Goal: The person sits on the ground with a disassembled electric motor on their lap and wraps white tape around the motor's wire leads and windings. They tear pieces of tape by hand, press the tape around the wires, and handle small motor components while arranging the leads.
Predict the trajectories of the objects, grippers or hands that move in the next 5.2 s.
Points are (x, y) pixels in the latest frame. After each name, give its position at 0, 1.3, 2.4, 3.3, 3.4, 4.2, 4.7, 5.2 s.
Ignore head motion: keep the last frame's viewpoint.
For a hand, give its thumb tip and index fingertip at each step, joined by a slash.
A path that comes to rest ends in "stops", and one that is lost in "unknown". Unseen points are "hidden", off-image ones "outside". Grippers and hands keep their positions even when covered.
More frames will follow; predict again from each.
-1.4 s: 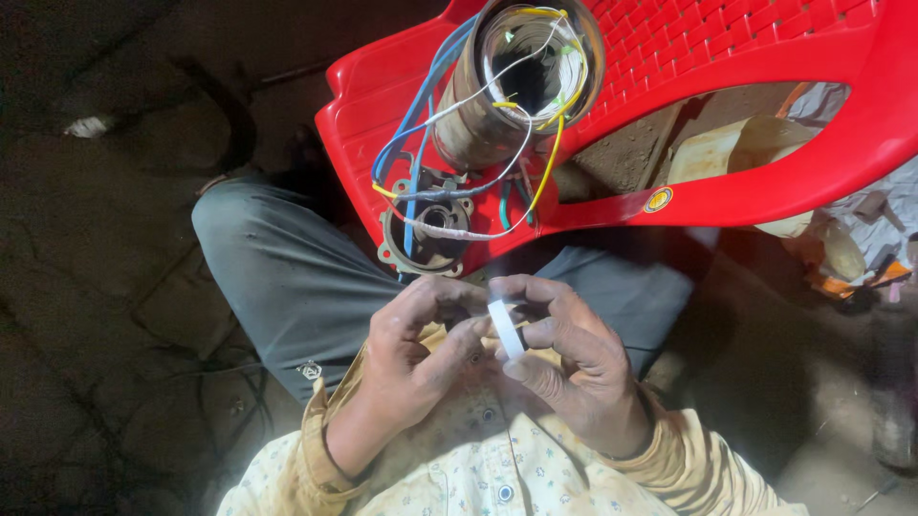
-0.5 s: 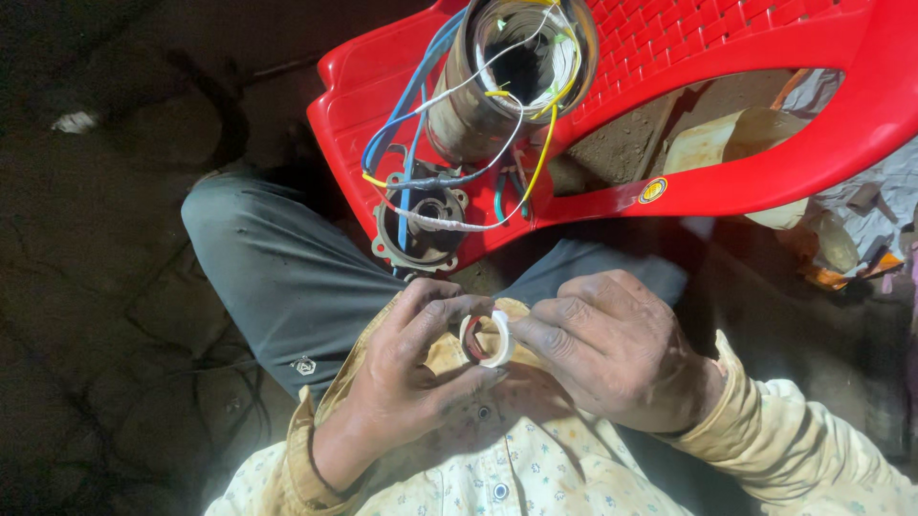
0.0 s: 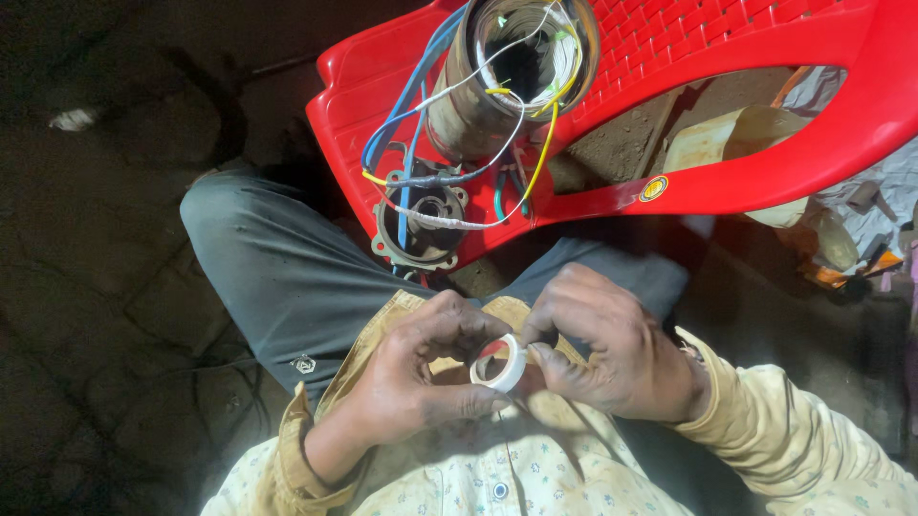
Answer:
white tape roll: (498, 364) (894, 200) (466, 282) (496, 364) (493, 393) (476, 284) (484, 379) (459, 258)
spliced motor wire lead: (427, 181) (507, 151) (487, 174) (476, 208) (469, 217) (471, 212) (450, 219) (469, 222)
left hand: (499, 404)/(506, 339) (443, 238)/(448, 219) (425, 287)/(444, 261) (414, 347)/(469, 293) (429, 356)/(470, 310) (489, 345)/(445, 292) (448, 368)/(474, 331) (497, 317)/(459, 302)
right hand: (537, 355)/(538, 337) (901, 255)/(827, 246) (469, 310)/(465, 287) (517, 364)/(513, 313) (517, 359)/(490, 323) (532, 337)/(526, 316) (527, 351)/(518, 325) (544, 359)/(544, 339)

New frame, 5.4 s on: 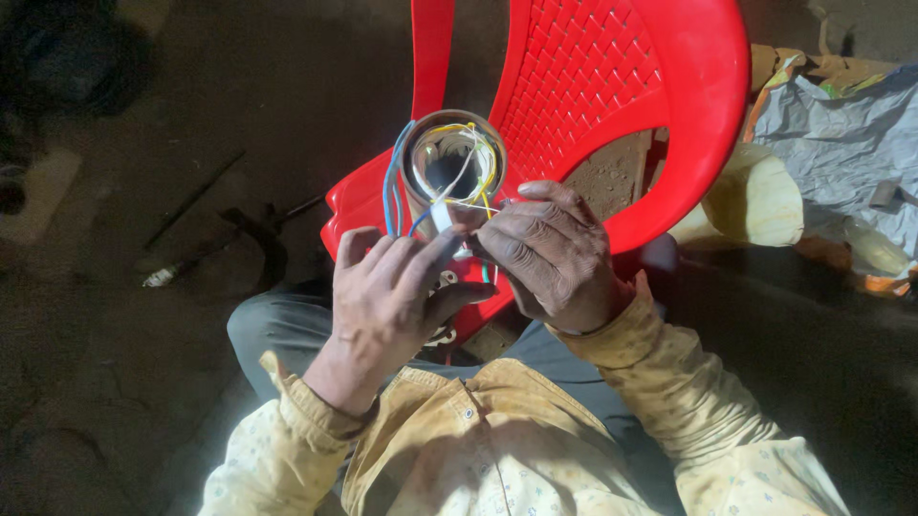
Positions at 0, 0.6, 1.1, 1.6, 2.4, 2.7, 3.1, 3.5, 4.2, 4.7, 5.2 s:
white tape roll: (443, 222) (436, 233) (459, 274) (422, 240) (446, 296) (408, 229) (437, 255) (424, 264) (458, 290) (458, 295) (436, 297)
spliced motor wire lead: (466, 249) (461, 251) (460, 249) (452, 253) (438, 259) (441, 261) (440, 234) (443, 259) (446, 255) (452, 265) (419, 272)
left hand: (475, 285)/(446, 225) (457, 266)/(444, 250) (468, 303)/(432, 245) (434, 279)/(430, 259) (432, 298)/(429, 259) (427, 262)/(407, 251) (472, 298)/(432, 230) (423, 280)/(403, 249) (471, 343)/(423, 250) (419, 301)/(436, 271) (414, 306)/(431, 289)
right hand: (498, 253)/(483, 232) (487, 267)/(471, 235) (491, 253)/(473, 231) (462, 269)/(443, 229) (470, 270)/(448, 231) (480, 285)/(461, 247) (472, 260)/(455, 226) (464, 267)/(447, 238) (472, 268)/(460, 240) (470, 272)/(465, 247) (431, 315)/(418, 278)

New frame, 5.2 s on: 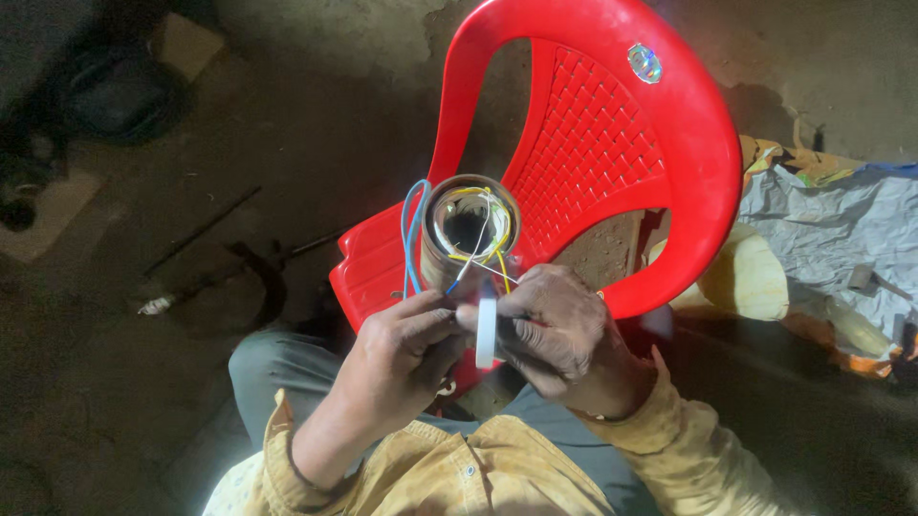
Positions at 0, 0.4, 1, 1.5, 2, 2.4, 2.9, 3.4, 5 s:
white tape roll: (486, 333) (480, 314) (486, 294) (467, 347) (468, 354) (455, 370) (458, 343) (464, 326) hidden
spliced motor wire lead: (465, 311) (473, 301) (460, 319) (449, 328) (462, 321) (441, 315) (458, 318) (454, 320) hidden
left hand: (455, 344)/(472, 327) (465, 333)/(470, 307) (465, 340)/(466, 325) (451, 357)/(462, 336) (431, 361)/(447, 322) (428, 359)/(459, 330) (429, 359)/(443, 316) (442, 357)/(448, 321) (414, 305)/(423, 279)
right hand: (480, 350)/(473, 315) (482, 295)/(512, 320) (473, 309)/(484, 308) (455, 382)/(459, 330) (475, 321)/(489, 318) (457, 400)/(467, 358) (461, 302)/(472, 305) (463, 301)/(472, 311) (425, 351)/(432, 310)

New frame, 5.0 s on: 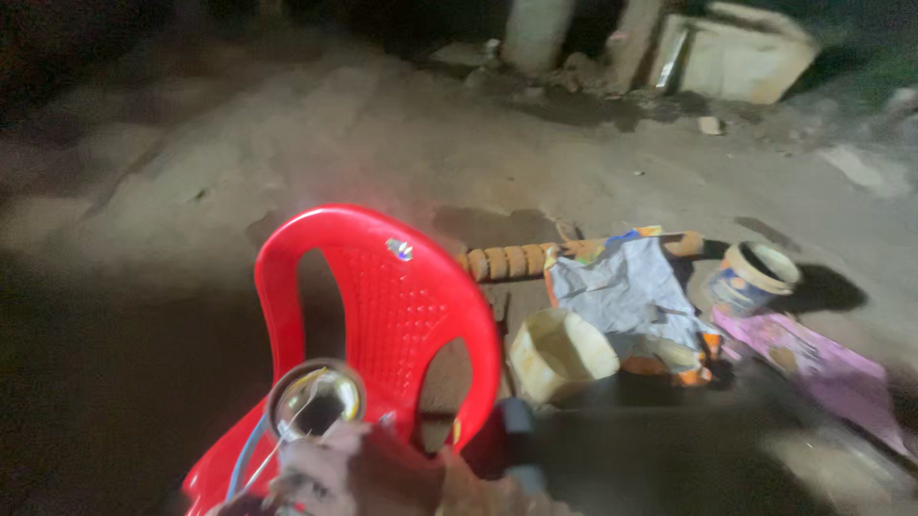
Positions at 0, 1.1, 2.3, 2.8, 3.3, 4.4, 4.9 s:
white tape roll: hidden (289, 485) outside outside outside outside (269, 504)
spliced motor wire lead: hidden (274, 514) outside outside outside outside outside
left hand: (278, 502)/(281, 471) outside outside outside outside outside outside
right hand: outside/(284, 494) outside/(277, 497) outside outside (282, 507)/(281, 507) outside outside/(277, 493)

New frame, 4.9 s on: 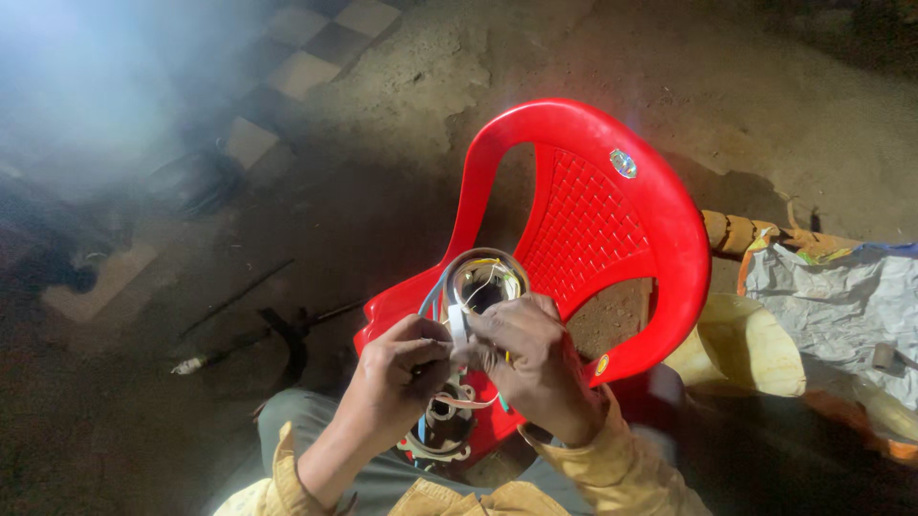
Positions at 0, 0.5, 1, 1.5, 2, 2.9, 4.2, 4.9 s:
white tape roll: (459, 328) (468, 370) (466, 350) (461, 366) (471, 352) (482, 317) (475, 345) (481, 343)
spliced motor wire lead: (453, 348) (456, 345) (460, 346) (451, 340) (463, 334) (472, 341) (471, 326) (476, 326)
left hand: (452, 370)/(458, 364) (436, 365)/(447, 346) (446, 372)/(456, 347) (452, 365)/(464, 354) (451, 380)/(461, 333) (463, 369)/(467, 360) (446, 364)/(453, 323) (452, 359)/(460, 329)
right hand: (461, 356)/(467, 323) (458, 338)/(466, 335) (463, 332)/(470, 339) (471, 397)/(462, 356) (467, 321)/(483, 340) (471, 340)/(473, 324) (486, 309)/(491, 309) (489, 306)/(488, 314)

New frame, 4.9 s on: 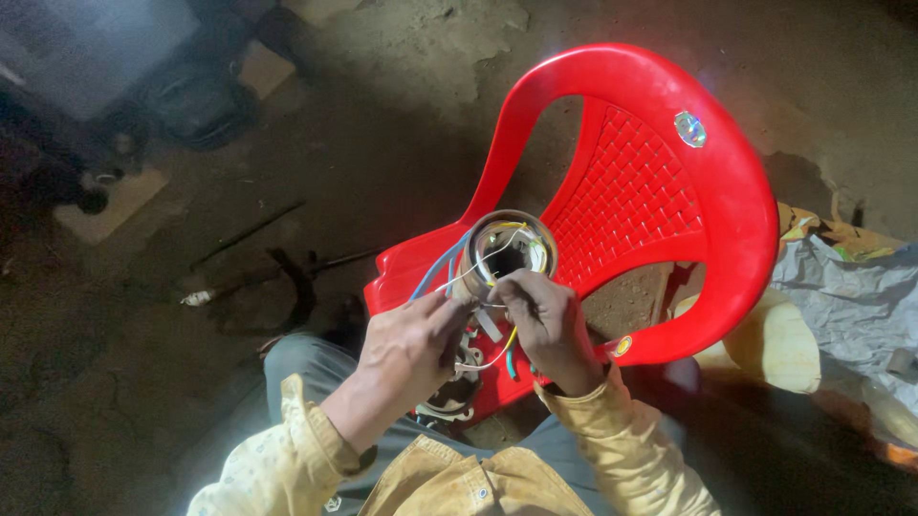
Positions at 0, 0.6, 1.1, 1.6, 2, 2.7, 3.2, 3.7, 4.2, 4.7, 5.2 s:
white tape roll: (488, 324) (486, 313) (490, 284) (490, 317) (484, 310) (484, 312) (478, 284) (491, 289) (490, 333) (487, 321) (487, 305)
left hand: (453, 336)/(466, 305) (457, 337)/(476, 298) (472, 335)/(481, 317) (468, 329)/(469, 324) (457, 337)/(478, 299) (461, 337)/(470, 301) (462, 339)/(470, 308) (473, 324)/(483, 312) (466, 322)/(480, 300) (461, 339)/(474, 298) (469, 334)/(472, 324)
right hand: (502, 284)/(499, 293) (490, 279)/(498, 303) (477, 298)/(496, 308) (480, 349)/(494, 307) (488, 277)/(500, 303) (490, 278)/(503, 302) (475, 294)/(486, 309) (483, 322)/(477, 288) (495, 331)/(494, 332) (493, 283)/(498, 300) (494, 283)/(499, 308)

